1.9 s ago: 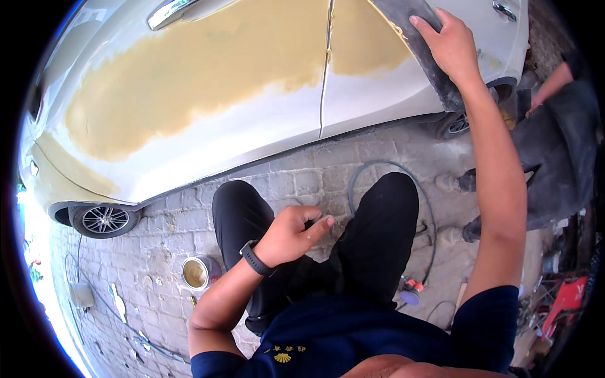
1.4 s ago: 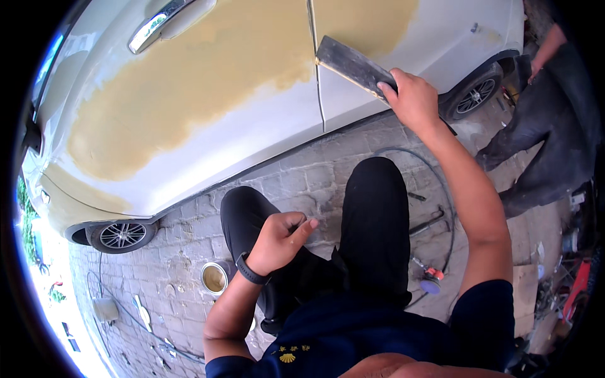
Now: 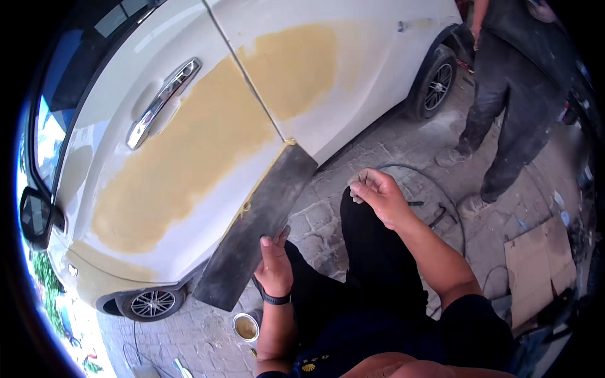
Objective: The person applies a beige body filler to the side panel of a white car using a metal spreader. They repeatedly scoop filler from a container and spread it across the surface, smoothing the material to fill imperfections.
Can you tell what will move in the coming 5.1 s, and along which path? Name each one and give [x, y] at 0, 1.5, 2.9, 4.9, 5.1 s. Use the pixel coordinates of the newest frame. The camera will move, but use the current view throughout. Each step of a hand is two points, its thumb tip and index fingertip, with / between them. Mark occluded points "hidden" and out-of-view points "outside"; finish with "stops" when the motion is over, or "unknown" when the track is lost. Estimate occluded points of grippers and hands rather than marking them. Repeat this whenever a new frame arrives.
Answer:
long dark flexible spreader blade: [257, 227] [260, 212] [255, 246] [483, 187] [483, 187]
square metal spreader: hidden [495, 91] [325, 174] [282, 196] [298, 185]
metal spreader with filler blob: hidden hidden [300, 168] [256, 213] [265, 210]
left hand: [261, 242]/[260, 224] [271, 227]/[268, 208] [279, 235]/[281, 224] [253, 234]/[264, 233] [259, 225]/[268, 226]
right hand: [356, 183]/[356, 186] [508, 121]/[495, 99] [318, 172]/[314, 162] [284, 196]/[277, 191] [300, 183]/[299, 175]

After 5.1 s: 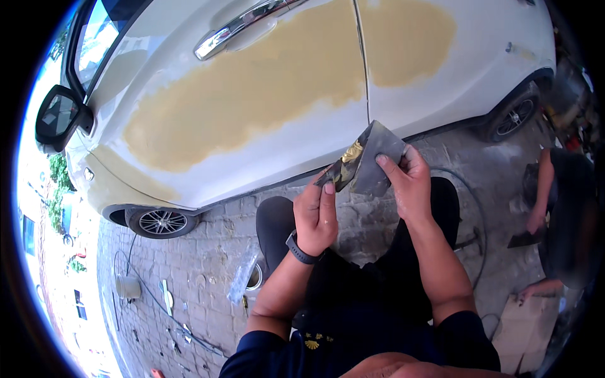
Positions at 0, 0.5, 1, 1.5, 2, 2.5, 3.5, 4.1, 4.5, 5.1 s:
square metal spreader: [378, 159] [389, 154] [402, 90] [369, 14] [352, 11] [301, 26] [383, 31] [361, 12] [345, 144] [324, 48]
metal spreader with filler blob: [338, 172] [363, 201] [324, 169] [335, 177] [332, 180] [330, 181] [326, 180] [330, 185] [320, 181] [335, 185]
left hand: [326, 185]/[334, 189] [346, 210]/[345, 210] [299, 171]/[309, 170] [316, 180]/[323, 181] [312, 179]/[319, 186] [310, 181]/[316, 186] [305, 181]/[312, 183] [312, 185]/[317, 193] [293, 176]/[303, 177] [316, 185]/[320, 191]
right hand: [382, 158]/[381, 148] [389, 155]/[385, 143] [404, 88]/[403, 88] [368, 21]/[370, 6] [351, 25]/[352, 7] [311, 47]/[304, 29] [385, 36]/[382, 22] [359, 24]/[361, 7] [355, 150]/[345, 140] [321, 33]/[322, 39]

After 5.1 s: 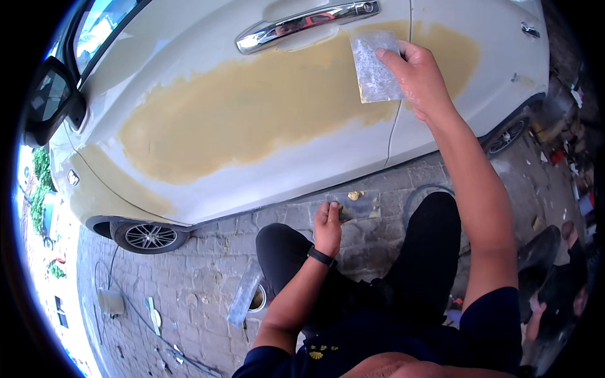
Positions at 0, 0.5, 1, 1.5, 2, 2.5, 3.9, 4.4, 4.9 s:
square metal spreader: [377, 67] [353, 67] [302, 102] [400, 228] [412, 214] [400, 132] [462, 210] [516, 181] [535, 121]
metal spreader with filler blob: [354, 204] [356, 206] [345, 206] [362, 227] [353, 211] [364, 234] [438, 200] [431, 165] [437, 179]
left hand: [334, 204]/[338, 211] [338, 204]/[341, 211] [324, 206]/[329, 212] [332, 215]/[344, 215] [329, 217]/[334, 204] [340, 235]/[348, 226] [425, 205]/[424, 215] [415, 164]/[420, 166] [426, 173]/[423, 184]
right hand: [380, 52]/[374, 57] [351, 55]/[358, 67] [315, 86]/[307, 91] [403, 230]/[395, 224] [418, 211]/[412, 210] [403, 135]/[404, 131] [459, 225]/[465, 209] [519, 184]/[517, 172] [538, 116]/[536, 112]

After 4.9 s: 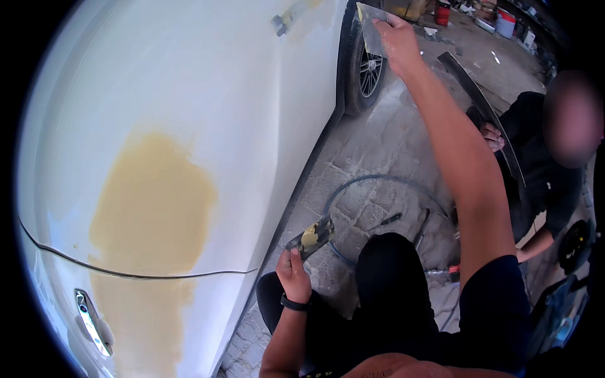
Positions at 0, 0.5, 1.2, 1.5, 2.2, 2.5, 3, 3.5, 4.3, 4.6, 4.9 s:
square metal spreader: [374, 30] [345, 7] [307, 21] [292, 73] [329, 147] [362, 7] [346, 6] [320, 12] [305, 129] [318, 211] [294, 251]
metal spreader with filler blob: [311, 238] [317, 214] [306, 222] [284, 199] [270, 168] [302, 205] [301, 216] [304, 218] [263, 229] [267, 255] [263, 267]
left hand: [293, 249]/[300, 259] [297, 226]/[305, 224] [285, 235]/[292, 249] [262, 218]/[273, 232] [254, 195]/[267, 200] [285, 225]/[288, 242] [285, 232]/[291, 245] [287, 234]/[292, 248] [243, 251]/[259, 247] [252, 276]/[264, 270] [260, 282]/[262, 266]
right hand: [373, 20]/[366, 16] outside [301, 19]/[298, 13] [293, 74]/[286, 65] [341, 151]/[325, 138] outside outside [311, 7]/[309, 6] [303, 118]/[292, 104] [322, 203]/[311, 185] [294, 247]/[280, 231]

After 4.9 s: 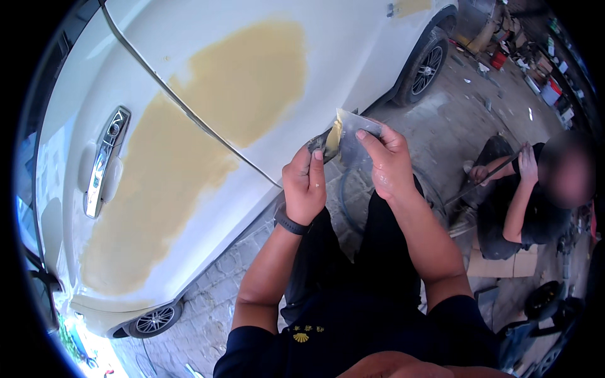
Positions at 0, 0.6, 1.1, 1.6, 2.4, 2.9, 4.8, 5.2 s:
square metal spreader: [357, 138] [386, 106] [439, 23] [428, 16] [403, 14] [388, 14] [391, 13] [414, 32]
metal spreader with filler blob: [326, 144] [343, 161] [335, 172] [338, 172] [331, 174] [328, 176] [330, 177] [328, 172]
left hand: [319, 153]/[323, 145] [329, 168]/[327, 176] [320, 178]/[325, 182] [321, 177]/[326, 175] [312, 181]/[319, 176] [308, 184]/[315, 192] [309, 184]/[317, 190] [310, 178]/[316, 188]
right hand: [361, 132]/[353, 120] [394, 99]/[387, 88] [441, 12]/[440, 10] [424, 3]/[421, 0] [397, 9]/[396, 8] [382, 17]/[382, 15] [385, 13]/[386, 12] [413, 24]/[410, 19]

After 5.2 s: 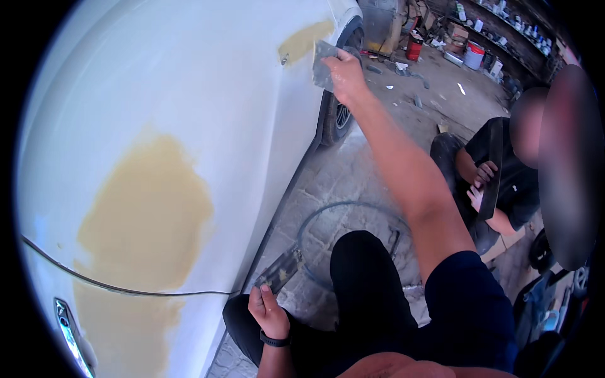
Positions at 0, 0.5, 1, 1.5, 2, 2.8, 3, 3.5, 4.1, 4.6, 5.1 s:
square metal spreader: [324, 65] [351, 33] [320, 39] [291, 50] [322, 70] [296, 232] [294, 271] [324, 252] [332, 259] [330, 268] [313, 288]
metal spreader with filler blob: [279, 270] [283, 271] [288, 270] [286, 278] [279, 275] [276, 268] [269, 291] [268, 286] [287, 308] [292, 314] [292, 322]
left hand: [262, 285]/[273, 291] [267, 286]/[276, 287] [270, 284]/[279, 289] [268, 293]/[277, 295] [263, 288]/[270, 301] [243, 274]/[253, 265] [236, 290]/[248, 282] [242, 309]/[252, 299] [271, 327]/[279, 316] [287, 329]/[284, 305] [263, 332]/[270, 326]
right hand: [320, 57]/[316, 51] [345, 23]/[344, 20] [314, 29]/[311, 28] [285, 53]/[286, 48] [317, 59]/[312, 57] [309, 228]/[287, 213] [308, 274]/[288, 266] [334, 237]/[327, 229] [343, 246]/[337, 236] [334, 256]/[326, 248] [330, 286]/[311, 279]

